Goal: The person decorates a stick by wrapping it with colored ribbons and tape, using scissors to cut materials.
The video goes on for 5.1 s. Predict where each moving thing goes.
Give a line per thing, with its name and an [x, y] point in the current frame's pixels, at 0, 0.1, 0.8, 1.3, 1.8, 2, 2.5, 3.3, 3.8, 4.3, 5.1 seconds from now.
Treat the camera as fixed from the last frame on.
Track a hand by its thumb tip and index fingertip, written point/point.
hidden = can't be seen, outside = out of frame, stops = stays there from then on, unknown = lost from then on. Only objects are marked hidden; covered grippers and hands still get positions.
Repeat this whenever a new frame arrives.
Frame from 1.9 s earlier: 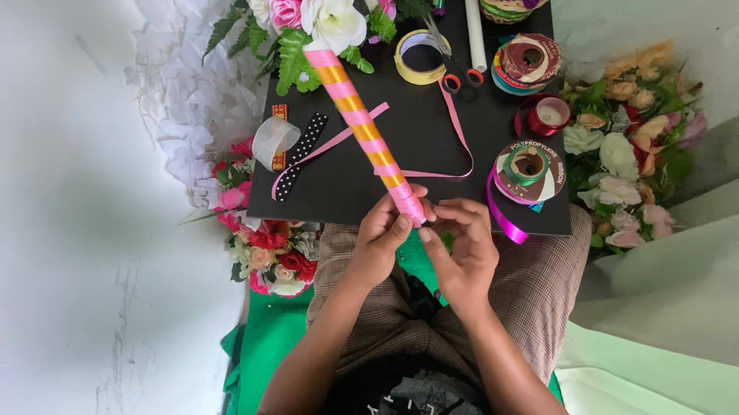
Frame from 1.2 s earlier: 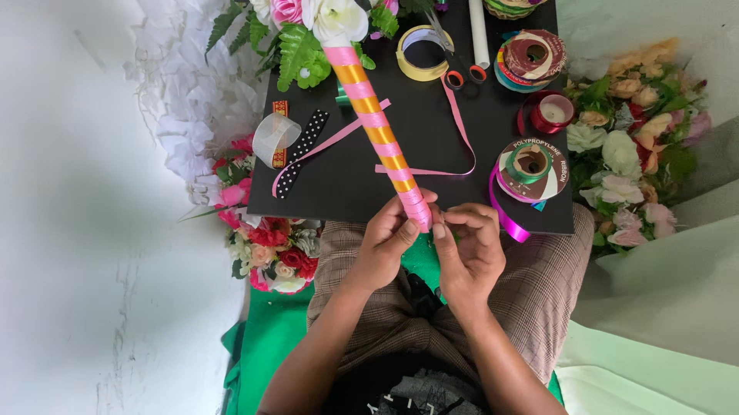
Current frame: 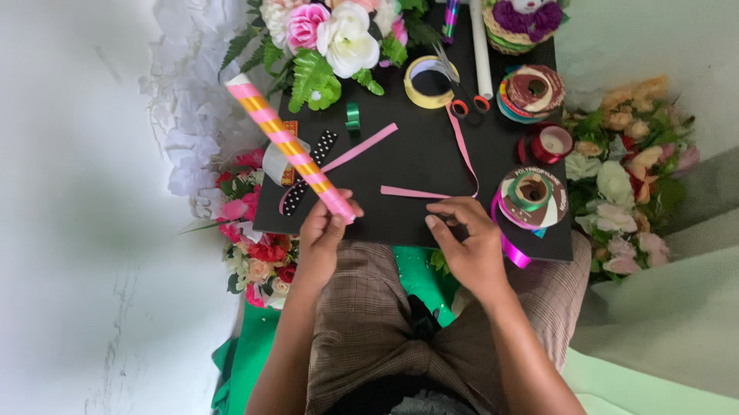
pink and orange striped stick: [291, 149] [280, 144] [290, 116] stops
small piece of tape: hidden hidden hidden hidden hidden hidden [356, 160] [341, 179] [338, 179] [342, 180] [344, 180]
left hand: [338, 214]/[351, 194] [329, 207]/[341, 187] [328, 178]/[338, 161] [328, 179]/[342, 162] [327, 177]/[343, 162] [329, 178]/[344, 164] [329, 175]/[337, 159] stops
right hand: [430, 219]/[429, 207] [427, 208]/[425, 200] [424, 131]/[421, 133] [407, 73]/[402, 78] [410, 73]/[407, 84] [404, 76]/[409, 78] [358, 157]/[359, 153] [346, 175]/[349, 177] [345, 175]/[348, 174] [347, 173]/[345, 170] [347, 175]/[348, 178]

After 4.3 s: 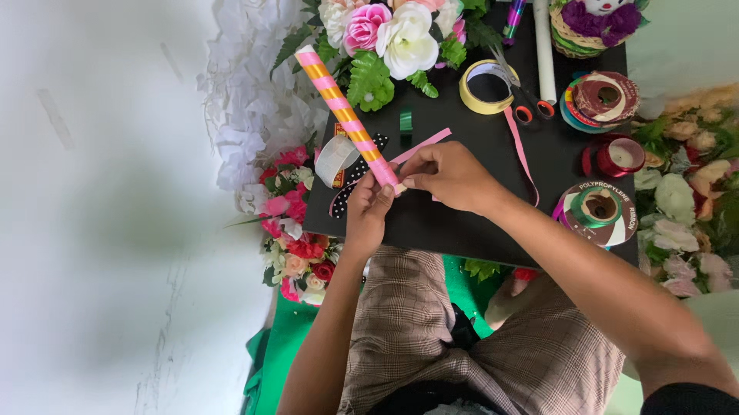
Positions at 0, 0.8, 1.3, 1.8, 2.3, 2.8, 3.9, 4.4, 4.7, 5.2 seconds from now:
pink and orange striped stick: [349, 120] [351, 122] [354, 122] [361, 122] [367, 121] [362, 120] [402, 130] [472, 138] [488, 141] [473, 147]
left hand: [390, 182]/[393, 164] [389, 182]/[395, 164] [389, 182]/[397, 166] [393, 188]/[405, 171] [394, 187]/[408, 173] [396, 184]/[406, 170] [409, 197]/[420, 188] [440, 201]/[439, 190] [458, 211]/[463, 215] [454, 228]/[476, 239]
right hand: [406, 181]/[403, 178] [405, 183]/[405, 186] [405, 184]/[405, 185] [406, 195]/[410, 187] [407, 194]/[410, 183] [402, 197]/[405, 182] [411, 190]/[411, 165] [449, 174]/[442, 170] [472, 189]/[458, 181] [469, 220]/[459, 212]

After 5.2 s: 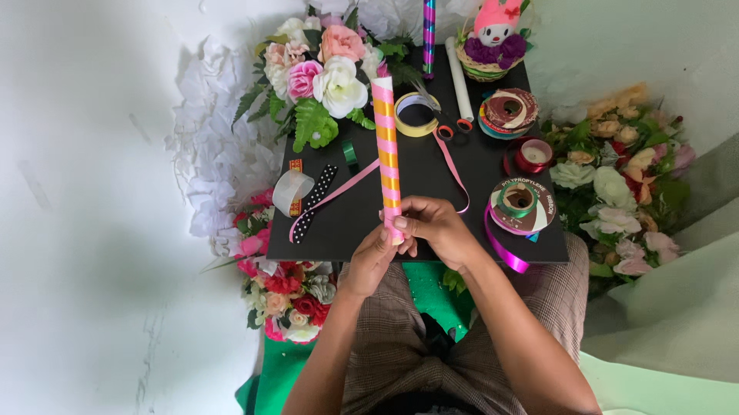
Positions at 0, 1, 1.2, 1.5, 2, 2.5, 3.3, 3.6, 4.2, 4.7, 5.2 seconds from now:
pink and orange striped stick: [388, 160] [372, 174] [369, 192] [359, 206] [336, 217] [335, 218] [355, 223] [351, 224] [360, 226] [355, 231] [352, 237]
short green ribbon piece: [350, 154] [350, 154] [350, 154] [350, 154] [350, 154] [356, 152] [366, 171] [358, 173] [360, 172] [385, 147] [364, 159]
left hand: [387, 230]/[409, 238] [333, 202]/[364, 158] [347, 188]/[381, 170] [330, 195]/[368, 173] [314, 180]/[337, 184] [324, 180]/[343, 179] [343, 175]/[374, 194] [335, 168]/[364, 201] [345, 172]/[374, 201] [344, 181]/[369, 201] [347, 194]/[375, 209]
right hand: [392, 220]/[387, 215] [392, 239]/[383, 226] [383, 249]/[377, 237] [377, 262]/[374, 260] [366, 178]/[360, 163] [364, 147]/[363, 143] [377, 173]/[385, 167] [370, 181]/[373, 165] [374, 168]/[375, 172] [399, 154]/[399, 140] [444, 126]/[452, 114]

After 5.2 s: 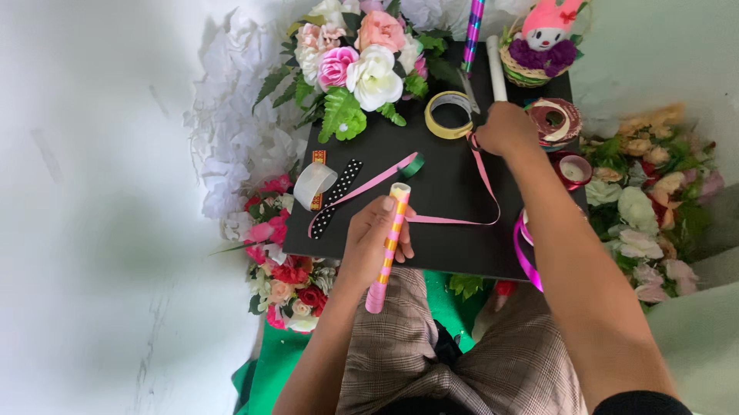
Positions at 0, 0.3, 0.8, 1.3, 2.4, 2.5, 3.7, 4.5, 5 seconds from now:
pink and orange striped stick: [388, 247] [382, 248] [379, 250] [398, 231] [402, 234] [403, 235] [405, 226] [355, 283] [332, 294]
black and orange scissors: [477, 114] [478, 112] [494, 105] [488, 228] [483, 232] [485, 232] [482, 224] [406, 166] [379, 167]
left hand: [389, 201]/[414, 218] [383, 203]/[412, 220] [385, 209]/[408, 226] [409, 224]/[426, 234] [416, 229]/[424, 244] [416, 228]/[426, 242] [414, 222]/[423, 242] [358, 228]/[381, 245] [326, 238]/[351, 253]
right hand: [483, 131]/[492, 118] [474, 139]/[491, 120] [492, 138]/[501, 104] [525, 266]/[497, 214] [529, 262]/[497, 218] [528, 259]/[497, 219] [519, 245]/[495, 210] [432, 187]/[425, 164] [406, 179]/[416, 176]

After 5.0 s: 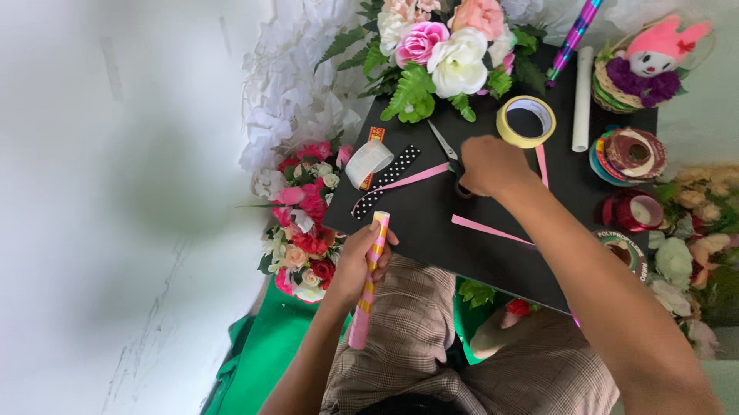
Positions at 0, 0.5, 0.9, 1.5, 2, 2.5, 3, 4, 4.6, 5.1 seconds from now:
pink and orange striped stick: [369, 279] [366, 268] [376, 247] [425, 265] [433, 272] [430, 273] [436, 278] [451, 293] [422, 291] [363, 306]
black and orange scissors: [454, 160] [466, 175] stops
black polka dot ribbon: [387, 180] [389, 172] [428, 141] [461, 192] [487, 211] [482, 214] [471, 210] [487, 245] [456, 181] [429, 160]
left hand: [376, 221]/[396, 242] [358, 206]/[388, 224] [365, 184]/[398, 199] [404, 194]/[457, 215] [432, 206]/[464, 240] [434, 205]/[456, 244] [441, 203]/[463, 252] [496, 245]/[496, 282] [437, 230]/[464, 252] [357, 248]/[393, 259]
right hand: [467, 178]/[479, 177] [397, 171]/[395, 135] [444, 148]/[444, 136] [491, 215]/[495, 206] [508, 226]/[520, 228] [496, 227]/[503, 228] [492, 206]/[486, 212] [457, 227]/[446, 234] [466, 162]/[457, 157] [426, 118]/[423, 105]

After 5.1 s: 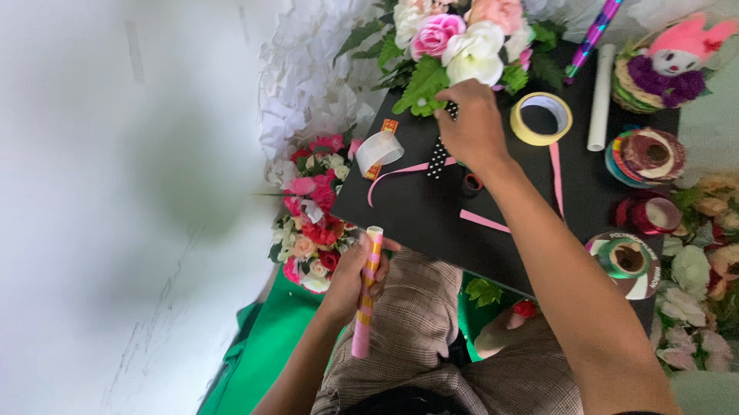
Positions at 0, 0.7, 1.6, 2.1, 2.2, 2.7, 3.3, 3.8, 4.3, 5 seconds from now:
pink and orange striped stick: [367, 292] [324, 273] [400, 282] [427, 298] [428, 298] [428, 299] [426, 300] [431, 304] [436, 312] [431, 302]
black polka dot ribbon: [440, 150] [448, 136] stops
red and gold patterned ribbon: [381, 149] [404, 141] [454, 200] [468, 251] [467, 249] [468, 256] [471, 257] [475, 251] [463, 252] [503, 233]
left hand: [363, 234]/[399, 248] [312, 220]/[347, 232] [388, 228]/[435, 241] [437, 250]/[455, 250] [444, 252]/[457, 253] [440, 245]/[459, 268] [431, 245]/[451, 260] [437, 246]/[455, 264] [446, 248]/[470, 278] [408, 230]/[465, 254]
right hand: [439, 108]/[436, 94] [408, 136]/[409, 136] [476, 221]/[494, 220] [487, 275]/[496, 270] [489, 275]/[497, 271] [495, 274]/[496, 249] [500, 261]/[500, 256] [503, 252]/[501, 245] [479, 240]/[478, 232] [528, 232]/[522, 228]

